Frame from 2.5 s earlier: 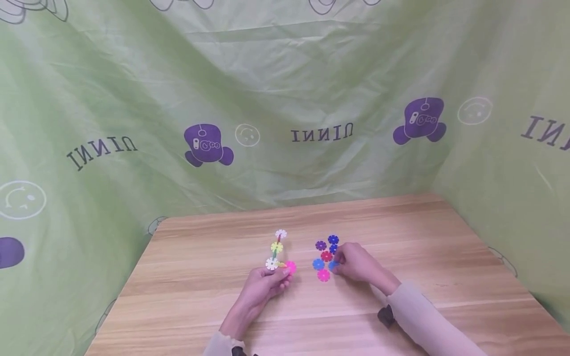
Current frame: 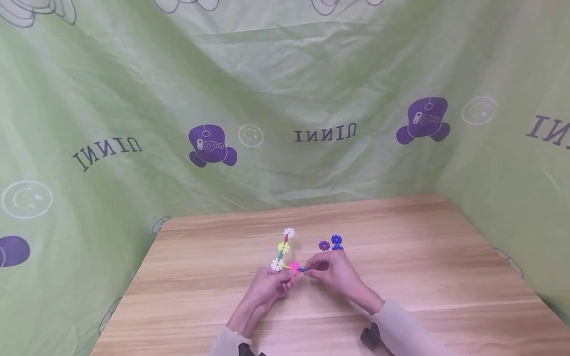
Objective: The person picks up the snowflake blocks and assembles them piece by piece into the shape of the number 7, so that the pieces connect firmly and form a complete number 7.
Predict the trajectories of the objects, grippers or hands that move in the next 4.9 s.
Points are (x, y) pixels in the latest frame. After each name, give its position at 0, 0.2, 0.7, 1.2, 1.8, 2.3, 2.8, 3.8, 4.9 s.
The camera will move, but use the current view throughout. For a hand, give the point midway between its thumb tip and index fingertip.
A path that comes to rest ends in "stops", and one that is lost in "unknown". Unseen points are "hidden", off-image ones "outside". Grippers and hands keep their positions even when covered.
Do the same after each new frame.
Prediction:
pink snowflake block: (326, 276) (326, 276) (326, 276) (323, 275) (322, 275) (323, 276) (319, 275) (311, 269) (311, 273)
right hand: (305, 274) (308, 276) (321, 275) (325, 278) (326, 280) (327, 281) (321, 278) (316, 270) (315, 273)

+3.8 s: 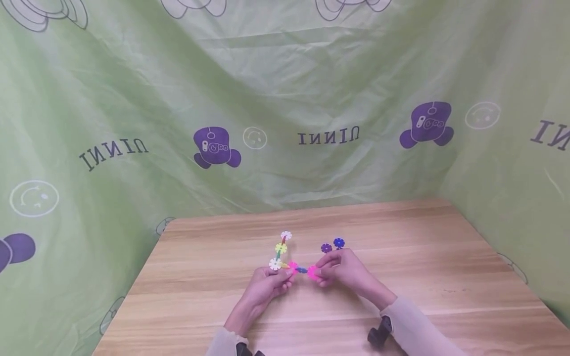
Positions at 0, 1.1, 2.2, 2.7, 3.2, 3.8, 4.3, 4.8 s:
multicolored snowflake block chain: (279, 256) (282, 256) (282, 257) (278, 250) (276, 250) (269, 250) stops
light blue snowflake block: (302, 270) (304, 272) (303, 272) (298, 266) (295, 266) (290, 266) stops
pink snowflake block: (313, 272) (313, 275) (312, 275) (307, 269) (304, 269) (300, 269) stops
left hand: (293, 274) (297, 276) (297, 277) (308, 278) (306, 278) (299, 277) stops
right hand: (318, 273) (317, 275) (317, 275) (311, 271) (311, 269) (343, 251) (344, 256) (345, 256)

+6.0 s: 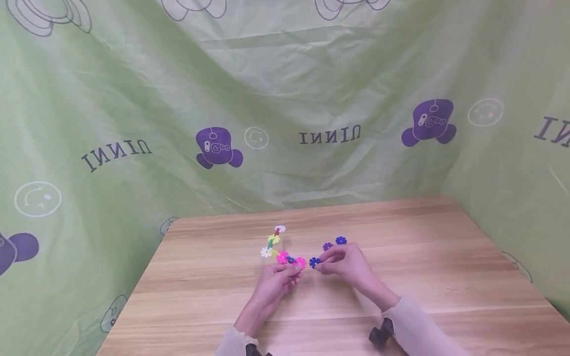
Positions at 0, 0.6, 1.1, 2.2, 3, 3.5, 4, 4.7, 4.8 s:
dark blue snowflake block: (314, 262) (311, 267) (308, 270) stops
royal blue snowflake block: (341, 240) (341, 240) (341, 240) (340, 242) (342, 241) (333, 245) (321, 265) (315, 268) (313, 269)
right hand: (319, 267) (314, 272) (310, 275) (342, 238) (346, 245) (338, 247) (325, 265) (319, 269) (318, 270)

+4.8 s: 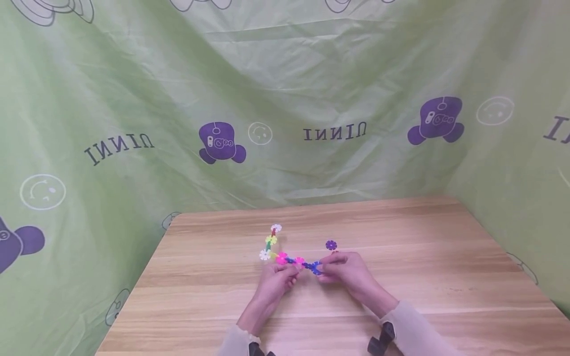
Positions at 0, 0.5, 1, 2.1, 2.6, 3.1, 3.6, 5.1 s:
multicolored snowflake block chain: (270, 249) (268, 248) (265, 244) (262, 241) (261, 241) (259, 242) stops
light blue snowflake block: (290, 260) (288, 257) (282, 255) (279, 253) (278, 253) (276, 253) stops
pink snowflake block: (299, 261) (297, 258) (291, 258) (287, 257) (286, 257) (284, 256) stops
dark blue snowflake block: (307, 265) (304, 262) (299, 261) (296, 261) (295, 261) (293, 260) stops
royal blue snowflake block: (316, 267) (313, 265) (307, 263) (305, 264) (304, 264) (301, 262) stops
purple snowflake block: (331, 245) (331, 245) (331, 245) (330, 245) (330, 243) (326, 243) (315, 258) (306, 267)
right hand: (321, 268) (317, 266) (311, 266) (332, 246) (332, 248) (328, 246) (320, 262) (312, 269)

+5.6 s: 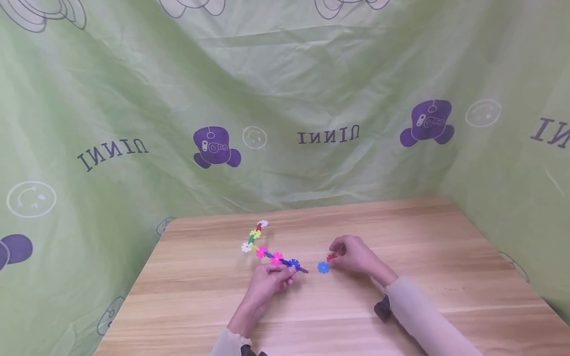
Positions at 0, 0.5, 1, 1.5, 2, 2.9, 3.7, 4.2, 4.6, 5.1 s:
multicolored snowflake block chain: (252, 242) (250, 242) (249, 242) (248, 242) (250, 244) (251, 240) (246, 234) (239, 234) stops
light blue snowflake block: (269, 255) (267, 254) (266, 254) (265, 254) (267, 256) (266, 251) (259, 245) (253, 245) stops
pink snowflake block: (277, 258) (275, 258) (274, 257) (273, 257) (275, 259) (273, 254) (266, 249) (260, 247) stops
dark blue snowflake block: (286, 262) (284, 261) (283, 260) (281, 260) (284, 262) (281, 257) (273, 253) (268, 251) stops
royal blue snowflake block: (294, 264) (292, 263) (291, 262) (289, 262) (292, 264) (288, 260) (281, 257) (275, 254) stops
purple snowflake block: (303, 270) (301, 268) (301, 267) (298, 267) (300, 269) (296, 265) (289, 263) (284, 260) stops
red snowflake block: (331, 257) (333, 256) (330, 254) (313, 271) (310, 273) (304, 269) (297, 268) (291, 264) stops
right hand: (331, 260) (333, 262) (329, 258) (314, 273) (311, 275) (305, 271) (300, 266) (315, 261) (325, 270) (324, 274)

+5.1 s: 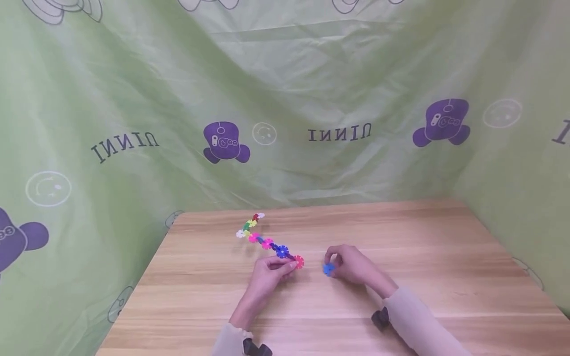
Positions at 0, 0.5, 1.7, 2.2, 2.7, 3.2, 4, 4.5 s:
multicolored snowflake block chain: (248, 229) (247, 229) (251, 228) (255, 225) (260, 222) (276, 223) (304, 228) (314, 228)
light blue snowflake block: (261, 240) (260, 240) (264, 240) (267, 238) (271, 237) (283, 241) (306, 245) (313, 247)
pink snowflake block: (268, 244) (267, 244) (271, 245) (274, 243) (277, 243) (288, 247) (308, 253) (314, 255)
dark blue snowflake block: (275, 248) (275, 248) (278, 249) (280, 248) (284, 249) (294, 255) (312, 262) (318, 265)
royal blue snowflake block: (282, 251) (282, 251) (286, 253) (287, 253) (291, 254) (299, 262) (315, 271) (321, 274)
purple snowflake block: (290, 257) (291, 256) (294, 259) (296, 260) (298, 262) (305, 271) (320, 283) (323, 286)
red snowflake block: (298, 262) (298, 260) (301, 265) (303, 265) (305, 266) (311, 279) (323, 292) (326, 295)
light blue snowflake block: (329, 268) (318, 260) (308, 270) (309, 273) (311, 278) (315, 290) (325, 305) (329, 309)
left hand: (295, 266) (296, 264) (300, 269) (301, 269) (302, 271) (308, 282) (321, 295) (324, 298)
right hand: (330, 273) (322, 267) (311, 277) (311, 280) (307, 272) (317, 250) (313, 246) (314, 245)

